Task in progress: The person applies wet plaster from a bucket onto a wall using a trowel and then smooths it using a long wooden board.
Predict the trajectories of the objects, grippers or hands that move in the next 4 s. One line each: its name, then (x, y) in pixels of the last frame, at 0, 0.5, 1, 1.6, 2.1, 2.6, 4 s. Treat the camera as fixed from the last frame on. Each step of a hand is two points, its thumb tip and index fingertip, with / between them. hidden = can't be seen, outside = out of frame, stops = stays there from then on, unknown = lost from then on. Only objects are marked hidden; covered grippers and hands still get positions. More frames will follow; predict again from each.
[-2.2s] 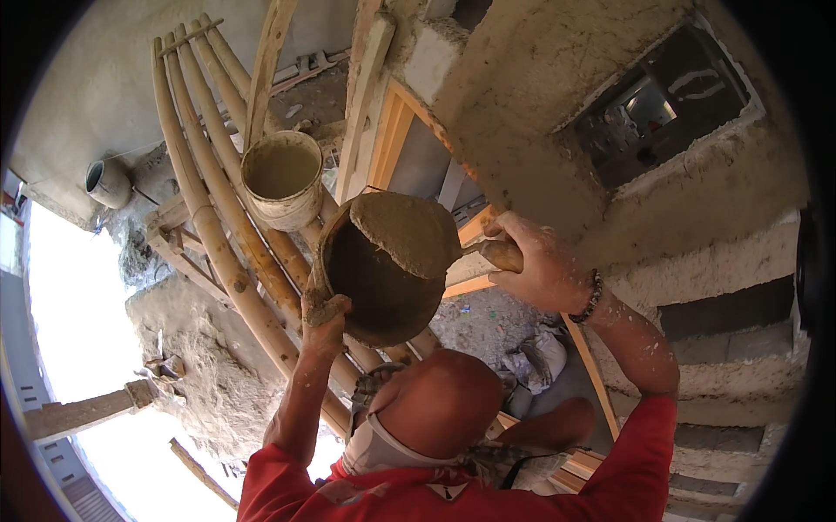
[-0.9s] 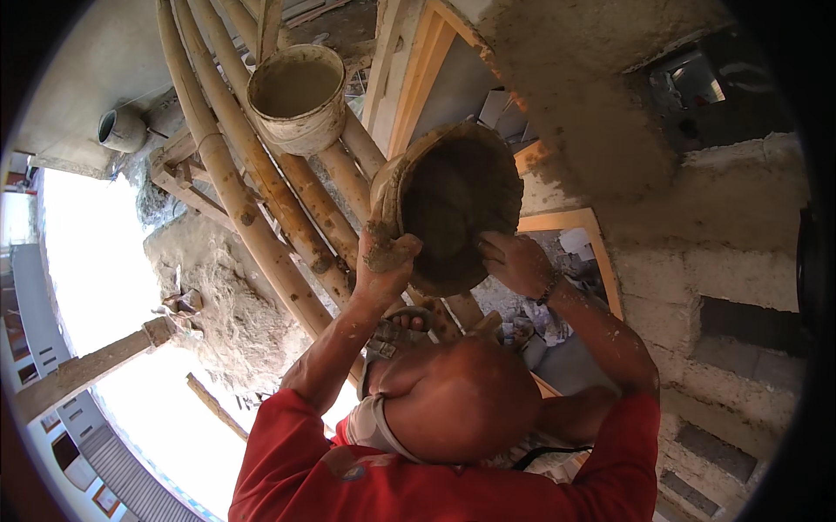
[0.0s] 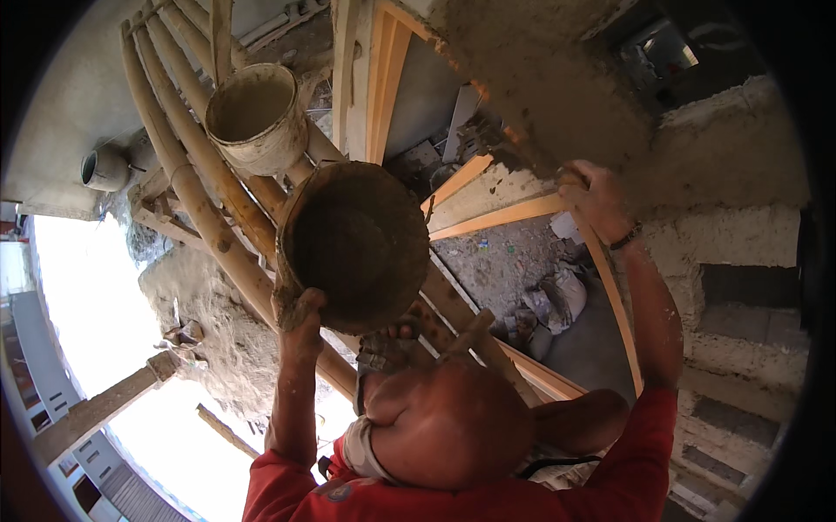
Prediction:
dark plaster bucket: (353, 247) (405, 233) (417, 220) (351, 238) (379, 235) (394, 214) (426, 234)
wooden-handled trowel: (529, 157) (467, 216) (435, 237) (424, 223) (499, 163) (411, 236) (478, 224)
left hand: (316, 301)/(311, 279) (374, 271)/(366, 229) (375, 267)/(377, 259) (323, 286)/(313, 258) (350, 278)/(338, 239) (362, 262)/(351, 221) (394, 273)/(390, 225)
right hand: (567, 189)/(567, 167) (519, 247)/(511, 220) (473, 263)/(471, 237) (530, 247)/(514, 199) (558, 192)/(548, 157) (446, 259)/(440, 234) (514, 252)/(507, 230)

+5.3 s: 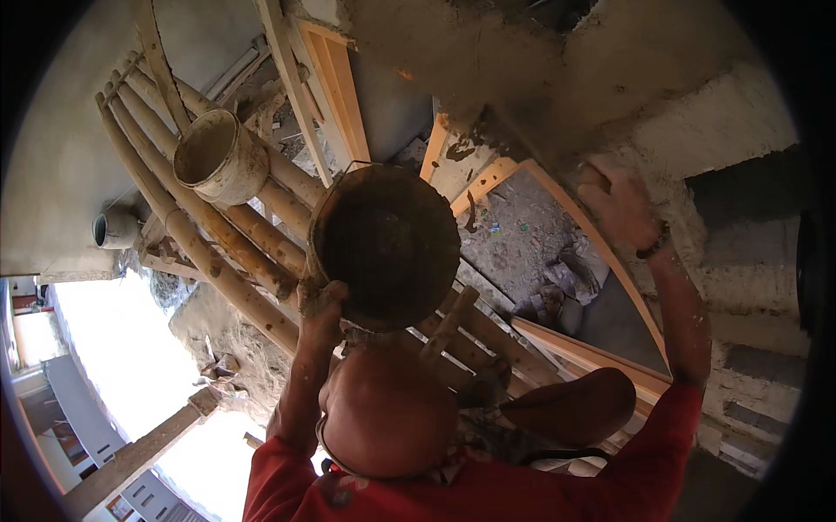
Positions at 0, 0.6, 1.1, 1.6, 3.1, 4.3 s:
dark plaster bucket: (384, 247) (427, 227) (422, 223) (389, 233) (364, 201) (335, 231)
wooden-handled trowel: (542, 157) (477, 223) (466, 224) (495, 225) (406, 198) (372, 237)
left hand: (349, 308)/(343, 288) (386, 265)/(389, 236) (369, 272)/(368, 254) (336, 281)/(343, 274) (320, 269)/(316, 253) (308, 295)/(304, 279)
right hand: (588, 187)/(590, 157) (508, 242)/(500, 222) (521, 252)/(514, 225) (597, 251)/(582, 208) (453, 226)/(449, 194) (403, 250)/(383, 215)

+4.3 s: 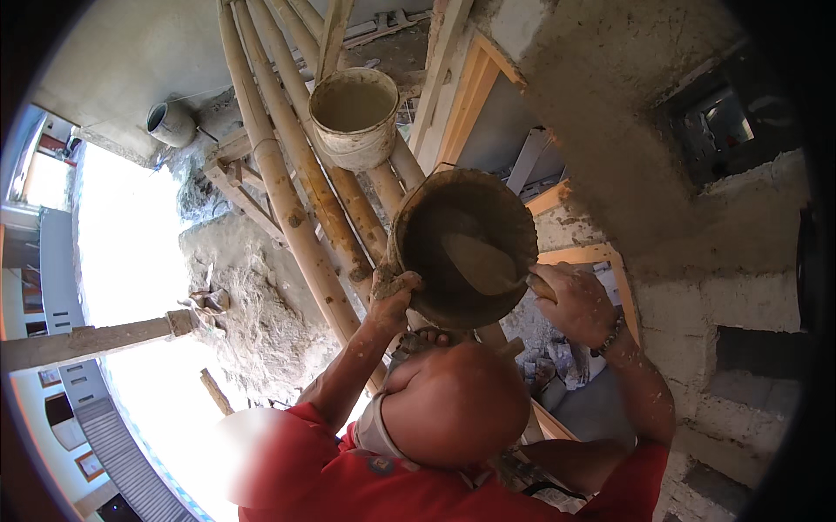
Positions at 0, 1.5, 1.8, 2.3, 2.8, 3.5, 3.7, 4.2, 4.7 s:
dark plaster bucket: (464, 248) (374, 207) stops
wooden-handled trowel: (499, 271) (388, 221) stops
long wooden board: (334, 34) (334, 34) (334, 34) (334, 34) hidden hidden hidden (695, 189) (621, 331)
left hand: (414, 293)/(418, 277) (324, 176)/(289, 124) (357, 191)/(359, 166) outside outside unknown
right hand: (539, 300)/(534, 264) (518, 289)/(512, 261) (526, 303)/(521, 274) (550, 329)/(552, 304) (595, 349)/(598, 329) (717, 307)/(752, 252) (777, 344)/(801, 261) (723, 466)/(744, 422) (663, 449)/(675, 421)

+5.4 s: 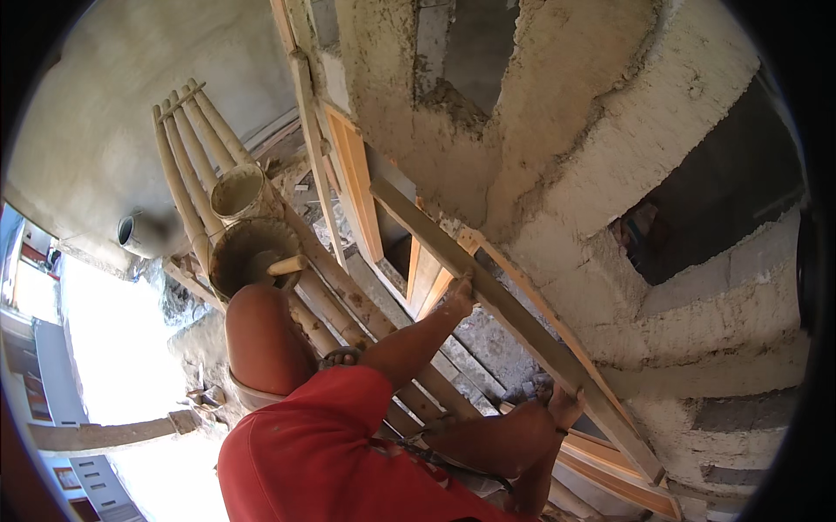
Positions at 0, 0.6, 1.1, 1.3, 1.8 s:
long wooden board: (516, 317) (510, 290) (492, 255) (505, 259) (533, 257)
left hand: (469, 265)/(472, 272) (460, 233)/(461, 240) (426, 185)/(429, 193) (438, 183)/(442, 189) (474, 175)/(480, 184)
right hand: (586, 390)/(579, 373) (575, 366)/(574, 351) (558, 330)/(556, 315) (571, 337)/(570, 322) (615, 359)/(613, 342)

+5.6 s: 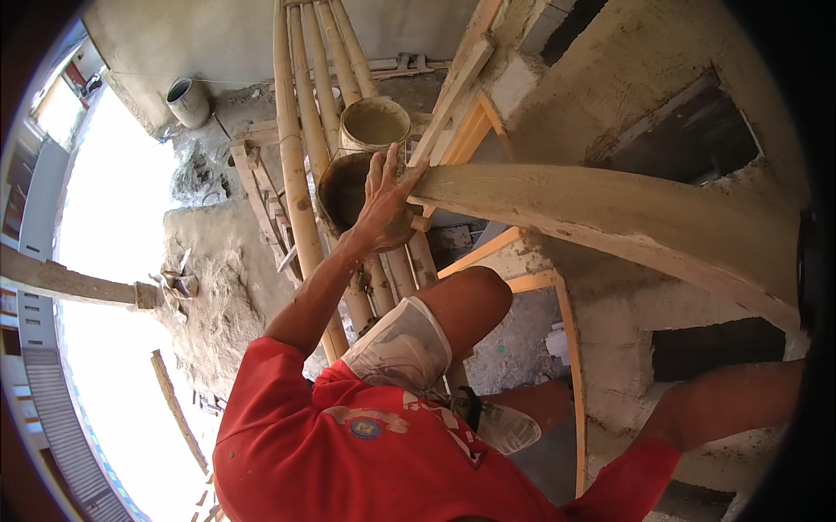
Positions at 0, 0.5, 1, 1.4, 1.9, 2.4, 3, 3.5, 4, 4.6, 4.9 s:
long wooden board: hidden hidden (666, 285) (589, 327) (554, 336) (568, 309) (575, 321) (594, 310) (598, 313) (628, 297) (656, 285)
left hand: (412, 210)/(416, 162) (371, 196)/(363, 176) (523, 156)/(543, 162) (565, 254)/(551, 251) (536, 266)/(525, 265) (550, 236)/(538, 234) (559, 253)/(547, 243) (574, 221)/(564, 219) (575, 219)/(564, 217) (600, 179)/(588, 182) (627, 152)/(619, 156)

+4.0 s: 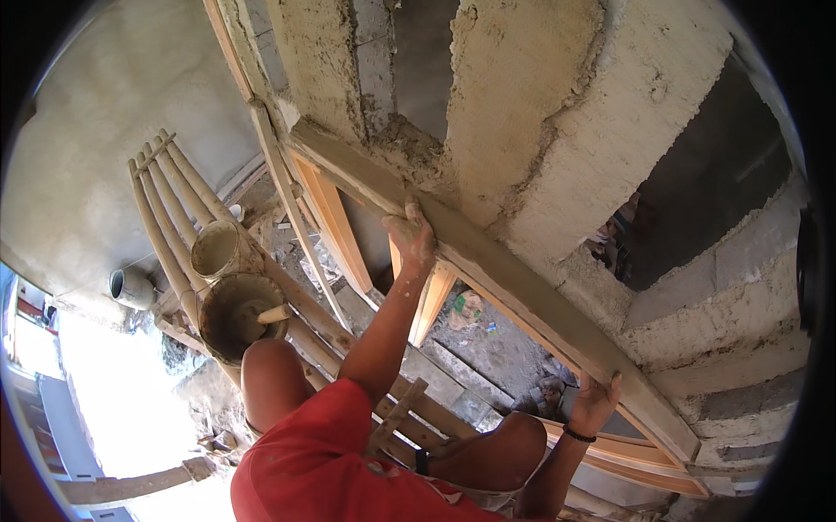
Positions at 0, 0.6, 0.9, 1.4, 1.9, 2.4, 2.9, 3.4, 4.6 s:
long wooden board: (503, 278) (514, 242) (521, 208) (485, 314) (498, 308) (483, 275) (471, 191) (479, 168) outside
left hand: (410, 203)/(404, 208) (394, 147)/(394, 158) (376, 101)/(383, 111) (416, 263)/(414, 269) (434, 263)/(431, 269) (412, 212)/(406, 210) (383, 114)/(370, 125) (393, 83)/(376, 99) outside
right hand: (619, 377)/(614, 360) (639, 356)/(632, 337) (655, 351)/(647, 326) (600, 394)/(598, 376) (599, 389)/(595, 374) (601, 374)/(596, 356) (608, 347)/(599, 325) (627, 347)/(618, 324) (722, 227)/(702, 193)

